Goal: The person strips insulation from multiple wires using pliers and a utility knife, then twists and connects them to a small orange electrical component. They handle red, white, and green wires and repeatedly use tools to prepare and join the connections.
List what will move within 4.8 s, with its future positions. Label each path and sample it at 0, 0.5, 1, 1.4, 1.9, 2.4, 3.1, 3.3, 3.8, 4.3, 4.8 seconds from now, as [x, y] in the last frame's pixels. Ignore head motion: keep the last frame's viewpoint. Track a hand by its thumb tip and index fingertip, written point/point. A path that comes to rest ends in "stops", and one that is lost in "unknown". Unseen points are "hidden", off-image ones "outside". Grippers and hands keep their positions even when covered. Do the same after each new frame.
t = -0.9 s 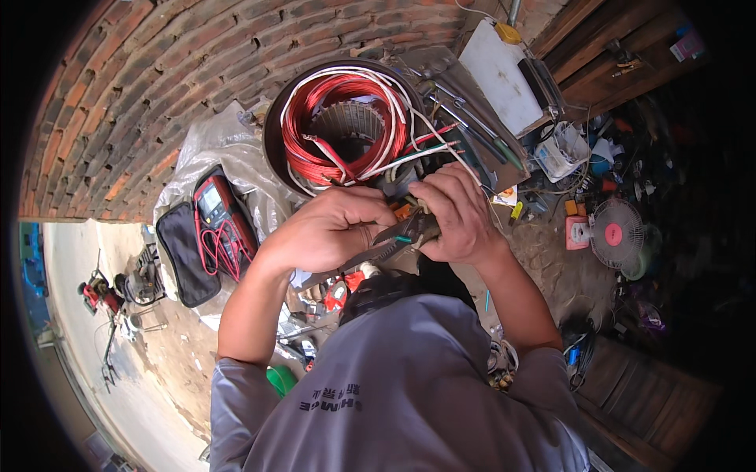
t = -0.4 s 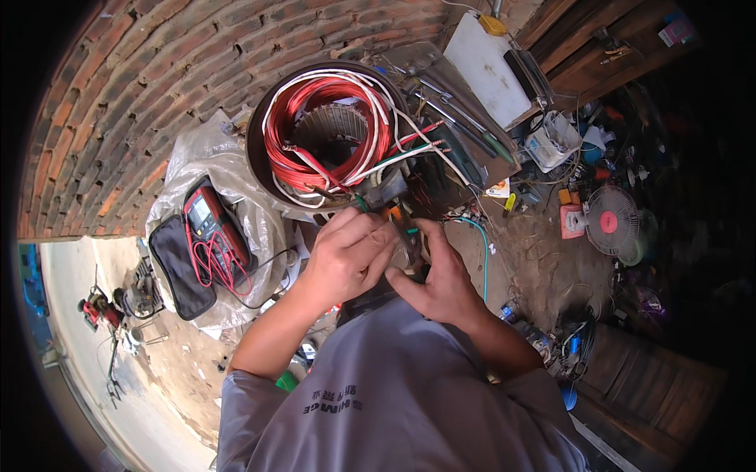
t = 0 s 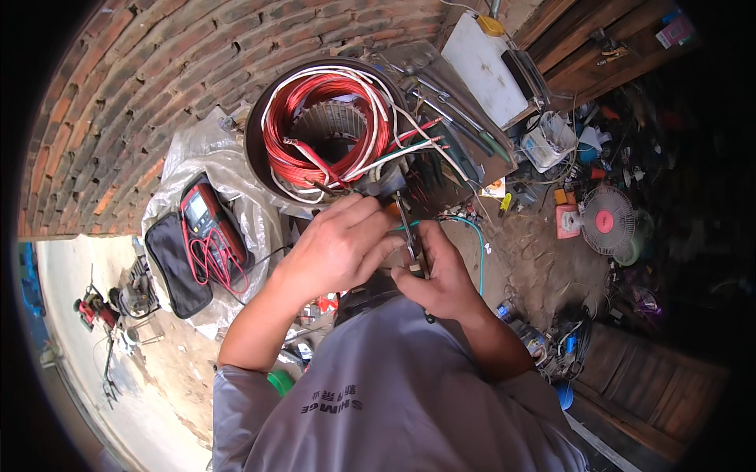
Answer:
wire stripper pliers: [415, 250] [416, 255] [492, 269] [466, 250] [459, 247] [458, 246] [456, 242] [455, 242] [460, 238] [482, 241] [458, 254]
green insulated wire: [402, 228] [395, 233] [407, 232] [403, 240] [402, 242] [402, 242] [398, 232] [398, 230] [401, 226] [385, 239] [382, 233]
left hand: [392, 244]/[386, 231] [398, 253]/[385, 233] [394, 241]/[395, 232] [390, 246]/[396, 234] [389, 249]/[394, 236] [390, 249]/[394, 237] [424, 258]/[377, 248] [424, 252]/[375, 247] [430, 248]/[379, 242] [429, 237]/[376, 242] [403, 246]/[385, 226]
right hand: [394, 273]/[400, 228] [401, 289]/[389, 250] [467, 305]/[452, 270] [497, 270]/[485, 200] [491, 266]/[479, 193] [496, 265]/[476, 196] [485, 258]/[476, 204] [478, 254]/[474, 204] [469, 255]/[479, 212] [469, 255]/[488, 217] [461, 276]/[477, 232]

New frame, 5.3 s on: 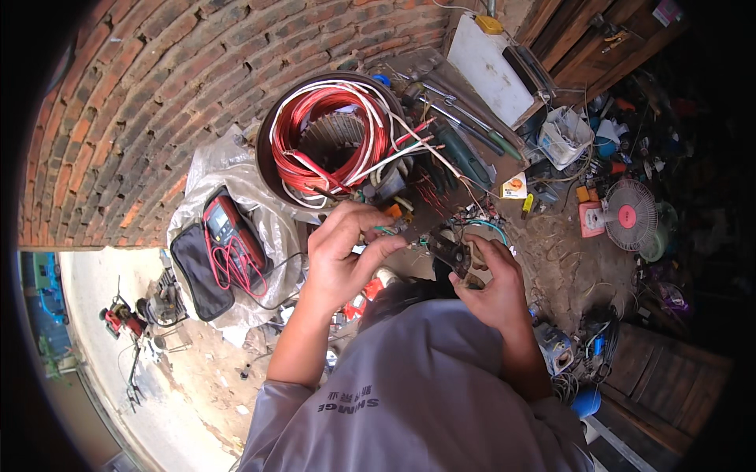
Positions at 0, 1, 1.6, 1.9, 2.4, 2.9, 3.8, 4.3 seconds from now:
wire stripper pliers: [456, 256] [422, 264] [414, 266] [416, 266] [435, 253] [483, 257] [463, 111] [457, 104]
green insulated wire: [385, 230] [365, 221] [371, 220] [377, 224] [364, 197] [360, 212] [327, 225] [347, 207]
long white lead wire: [433, 152] [433, 152] [433, 152] [433, 152] [433, 152] [433, 152] [433, 152] [433, 124]
left hand: [402, 241]/[386, 221] [374, 225]/[366, 216] [367, 220]/[368, 214] [374, 227]/[370, 221] [409, 241]/[368, 234] [391, 247]/[378, 239] [414, 247]/[404, 246] [358, 236]/[352, 225]
right hand: [456, 276]/[468, 235] [413, 292]/[412, 258] [409, 298]/[388, 283] [410, 296]/[388, 283] [427, 272]/[428, 249] [474, 279]/[481, 259] [463, 143]/[458, 134] [467, 156]/[461, 157]

